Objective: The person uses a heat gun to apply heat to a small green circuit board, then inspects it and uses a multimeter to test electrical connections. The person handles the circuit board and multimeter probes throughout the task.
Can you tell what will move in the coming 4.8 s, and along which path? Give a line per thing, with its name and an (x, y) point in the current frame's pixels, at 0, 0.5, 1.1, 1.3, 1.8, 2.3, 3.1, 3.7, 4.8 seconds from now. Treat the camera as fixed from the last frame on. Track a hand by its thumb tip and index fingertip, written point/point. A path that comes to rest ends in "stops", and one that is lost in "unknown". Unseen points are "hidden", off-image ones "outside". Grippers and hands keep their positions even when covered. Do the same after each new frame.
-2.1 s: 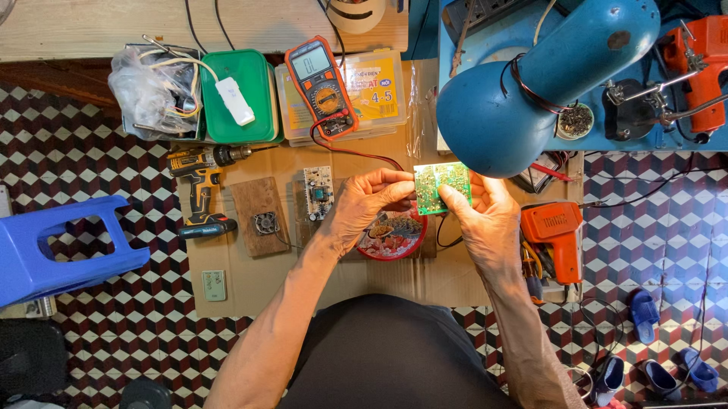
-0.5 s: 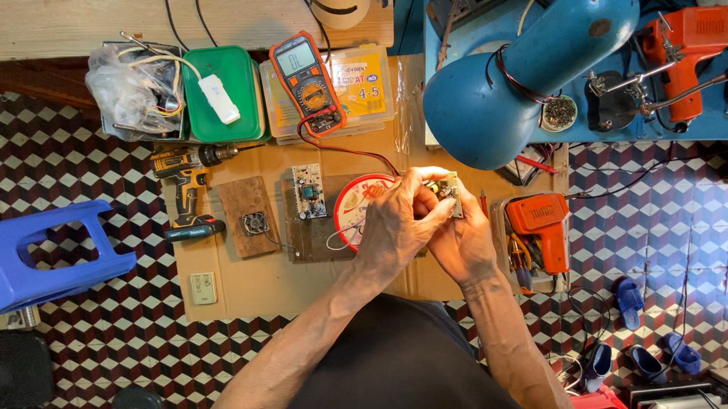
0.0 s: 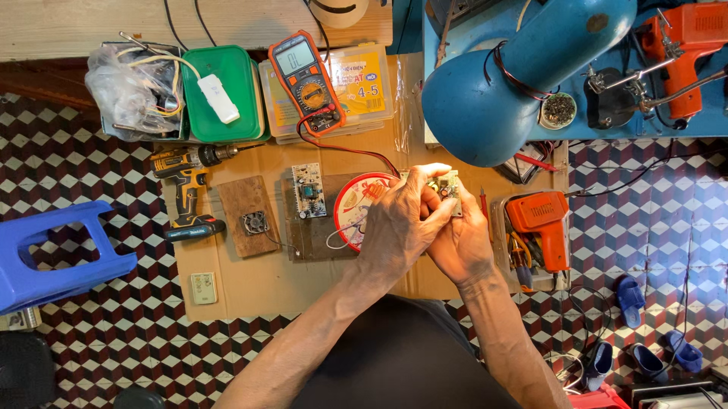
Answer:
small green circuit board: (447, 192) (449, 194) (440, 194) (428, 202) (355, 224) (295, 206) (423, 207) (415, 202) (411, 205)
short white cable: hidden hidden hidden hidden hidden hidden (515, 183) (516, 165) (503, 173)
left hand: (453, 202)/(444, 171) (451, 204)/(441, 181) (439, 204)/(440, 181) (427, 205)/(425, 188) (334, 212)/(335, 210) (270, 206)/(272, 198) (410, 195)/(421, 187) (410, 182)/(421, 179) (409, 180)/(417, 178)
right hand: (461, 181)/(422, 176) (467, 178)/(428, 176) (462, 179)/(431, 179) (446, 183)/(417, 183) (421, 205)/(383, 217) (357, 227)/(343, 205) (461, 190)/(460, 187) (471, 169)/(471, 164) (460, 179)/(460, 176)

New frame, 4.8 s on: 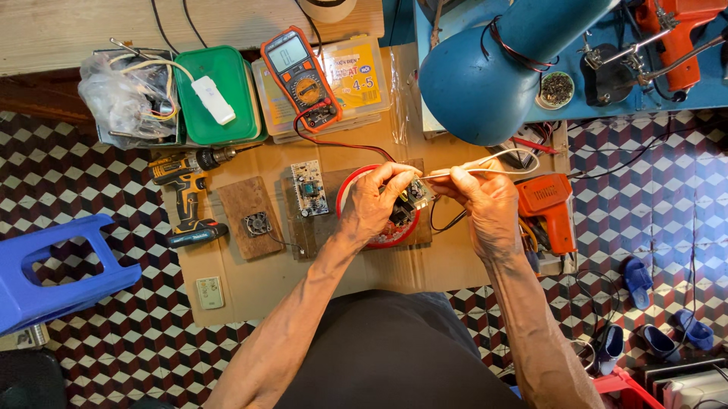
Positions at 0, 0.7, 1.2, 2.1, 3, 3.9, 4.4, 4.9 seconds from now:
small green circuit board: (411, 200) (402, 202) (403, 200) (398, 200) (383, 223) (371, 212) (422, 145) (428, 141)
short white cable: (500, 164) (493, 169) (499, 172) (470, 208) (349, 285) (346, 231) (398, 167) (402, 163)
left hand: (408, 176)/(416, 174) (402, 180)/(412, 180) (406, 179)/(414, 177) (394, 188)/(403, 181) (341, 242)/(362, 239) (338, 244)/(345, 231) (390, 176)/(401, 162) (396, 174)/(402, 159)
right hand: (458, 171)/(458, 169) (446, 177)/(447, 176) (453, 178)/(453, 175) (424, 202)/(428, 195) (361, 260)/(362, 243) (366, 240)/(394, 192) (418, 172)/(440, 127) (460, 125)/(461, 123)

